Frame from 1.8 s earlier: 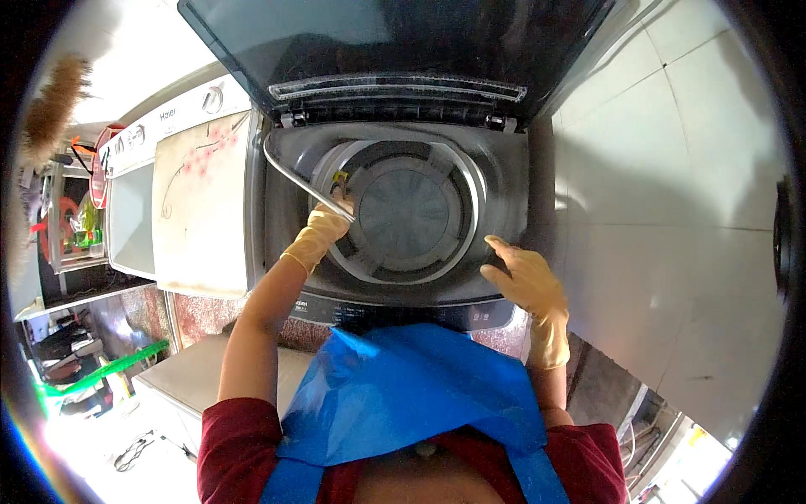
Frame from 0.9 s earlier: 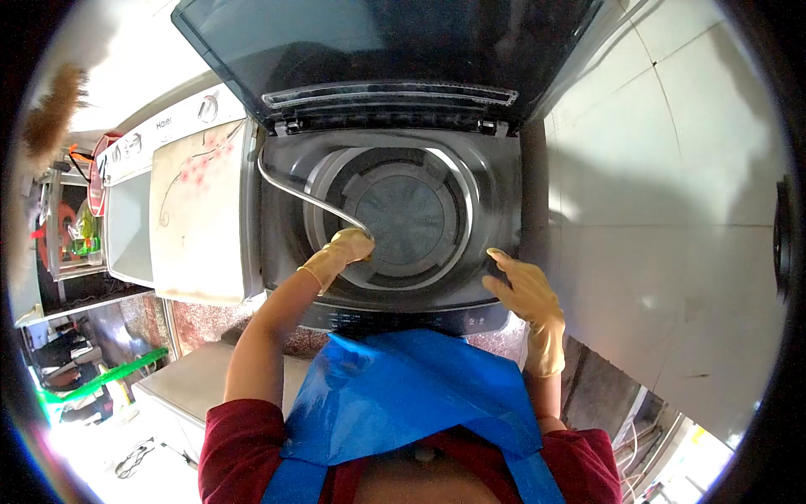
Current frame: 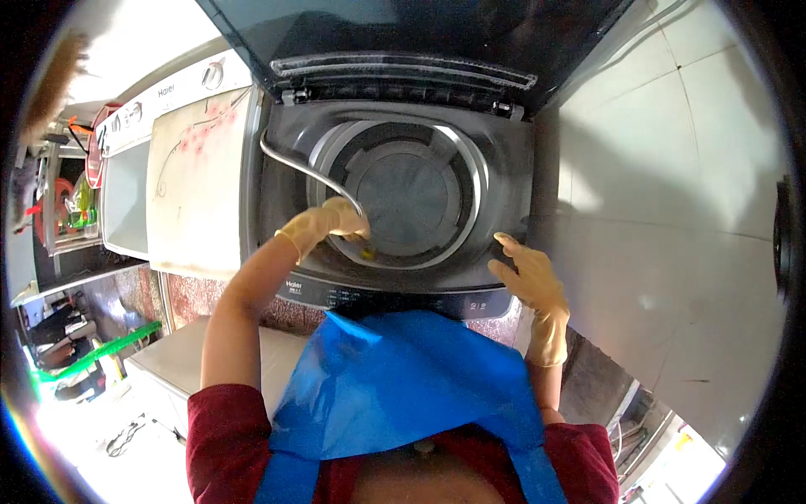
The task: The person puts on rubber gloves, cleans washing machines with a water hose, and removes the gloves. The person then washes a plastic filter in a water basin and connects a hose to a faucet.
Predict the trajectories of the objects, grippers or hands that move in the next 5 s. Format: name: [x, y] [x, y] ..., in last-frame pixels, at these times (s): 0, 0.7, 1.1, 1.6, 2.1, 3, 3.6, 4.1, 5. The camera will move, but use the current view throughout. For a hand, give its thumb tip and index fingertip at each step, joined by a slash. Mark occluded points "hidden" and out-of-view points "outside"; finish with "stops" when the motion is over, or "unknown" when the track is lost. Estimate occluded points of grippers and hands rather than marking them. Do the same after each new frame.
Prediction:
grey water hose with metal nozzle: [315, 173] [293, 188] [304, 181] [308, 186] [301, 190] [256, 191] [63, 182] [161, 182] hidden
left hand: [358, 232]/[359, 230] [367, 236]/[365, 232] [365, 215]/[361, 219] [359, 228]/[357, 234] [359, 233]/[359, 229] [305, 246]/[309, 237] [83, 220]/[92, 218] [123, 287]/[121, 279] [210, 448]/[212, 447]
right hand: [495, 265]/[503, 238] [504, 244]/[512, 210] unknown

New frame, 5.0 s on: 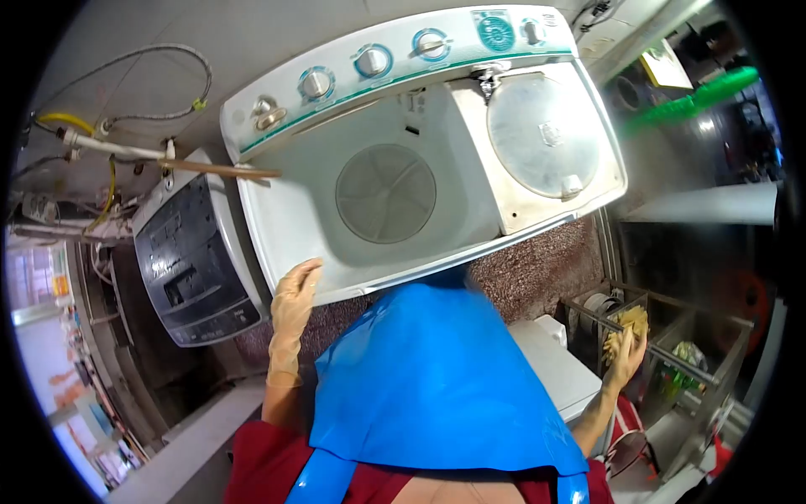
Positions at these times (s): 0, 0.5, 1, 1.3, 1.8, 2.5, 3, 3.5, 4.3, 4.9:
black folding lid of the light grey washing machine: [184, 258] [184, 258] [184, 258] [184, 258] [184, 258] [173, 270] [163, 212] [154, 200] stops
left hand: [319, 274]/[322, 265] [250, 358]/[237, 355] [124, 264]/[121, 261] [119, 235]/[118, 238] [123, 255]/[117, 252] [172, 323]/[161, 300] [170, 246]/[157, 232] [237, 273]/[241, 273] [254, 273]/[257, 269] unknown
right hand: [631, 332]/[643, 325] [541, 183]/[547, 157] [324, 250]/[323, 212] [262, 288]/[262, 252] [224, 280]/[225, 260] [303, 322]/[300, 304] [378, 374]/[386, 355] [353, 415]/[367, 412] [333, 406]/[344, 405] [299, 367]/[321, 353]

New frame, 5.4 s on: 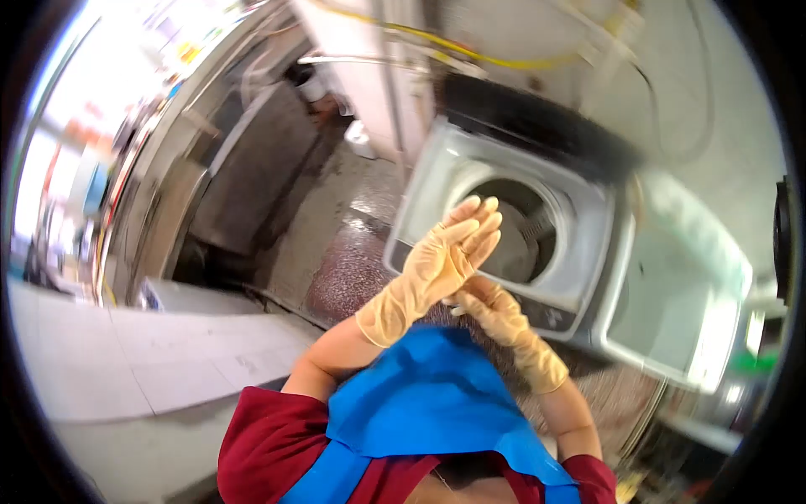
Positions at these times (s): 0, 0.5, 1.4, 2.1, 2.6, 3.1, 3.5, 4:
left hand: [469, 225]/[476, 202] [162, 208]/[172, 188] [187, 146]/[182, 150] [220, 149]/[227, 149] [237, 153]/[236, 155] [230, 141]/[238, 143] [225, 146]/[230, 144] [225, 144]/[230, 140]
right hand: [462, 299]/[452, 279] [205, 249]/[193, 242] [204, 118]/[215, 120] [236, 123]/[239, 135] [242, 144]/[245, 143] [236, 149]/[240, 150] [231, 144]/[236, 147] [226, 150]/[232, 145]

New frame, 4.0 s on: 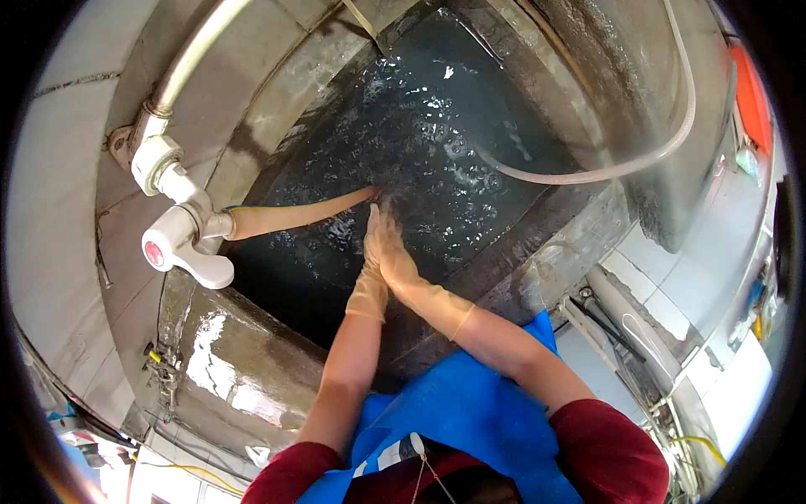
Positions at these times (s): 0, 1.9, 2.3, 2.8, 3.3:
left hand: [372, 219]/[394, 206] [369, 226]/[394, 205] [376, 215]/[397, 206] [371, 204]/[394, 204] [400, 205]/[398, 207]
right hand: [369, 226]/[385, 205] [384, 208]/[389, 198] [384, 224]/[390, 204] [378, 225]/[379, 216] [410, 207]/[389, 202]

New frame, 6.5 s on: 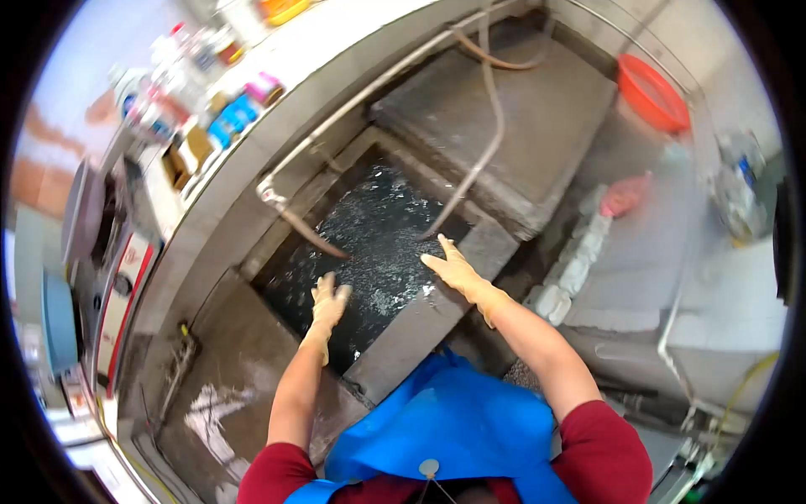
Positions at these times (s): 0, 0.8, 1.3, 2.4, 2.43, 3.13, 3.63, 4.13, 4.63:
left hand: [347, 298]/[338, 284] [611, 501]/[613, 497] outside outside outside outside outside outside outside
right hand: [420, 259]/[433, 236] [606, 457]/[606, 454] outside outside outside outside outside outside outside

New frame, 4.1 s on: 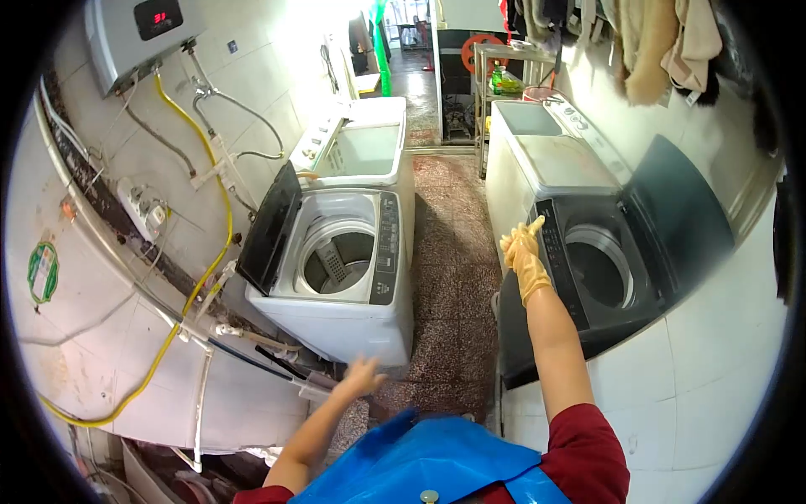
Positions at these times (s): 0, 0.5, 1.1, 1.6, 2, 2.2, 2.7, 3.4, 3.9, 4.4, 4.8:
yellow rubber glove: [516, 242] [421, 278] [418, 327] [433, 299] [405, 287] [439, 308] [434, 300] [427, 290] [459, 322] [445, 296] [433, 279]
left hand: [382, 380]/[376, 358] [427, 303]/[398, 259] [432, 305]/[432, 301] [417, 290]/[432, 296] [397, 262]/[407, 278] [438, 274]/[442, 287] [444, 280]/[459, 281] [411, 277]/[415, 278] [443, 289]/[467, 293] [438, 296]/[445, 298] [432, 272]/[433, 270]
right hand: [512, 237]/[511, 234] [421, 257]/[419, 257] [450, 270]/[445, 272] [419, 299]/[416, 296] [433, 315]/[415, 308] [454, 282]/[442, 283] [450, 281]/[456, 277] [446, 331]/[435, 310] [453, 317]/[454, 308] [437, 317]/[431, 311] [460, 341]/[455, 326]

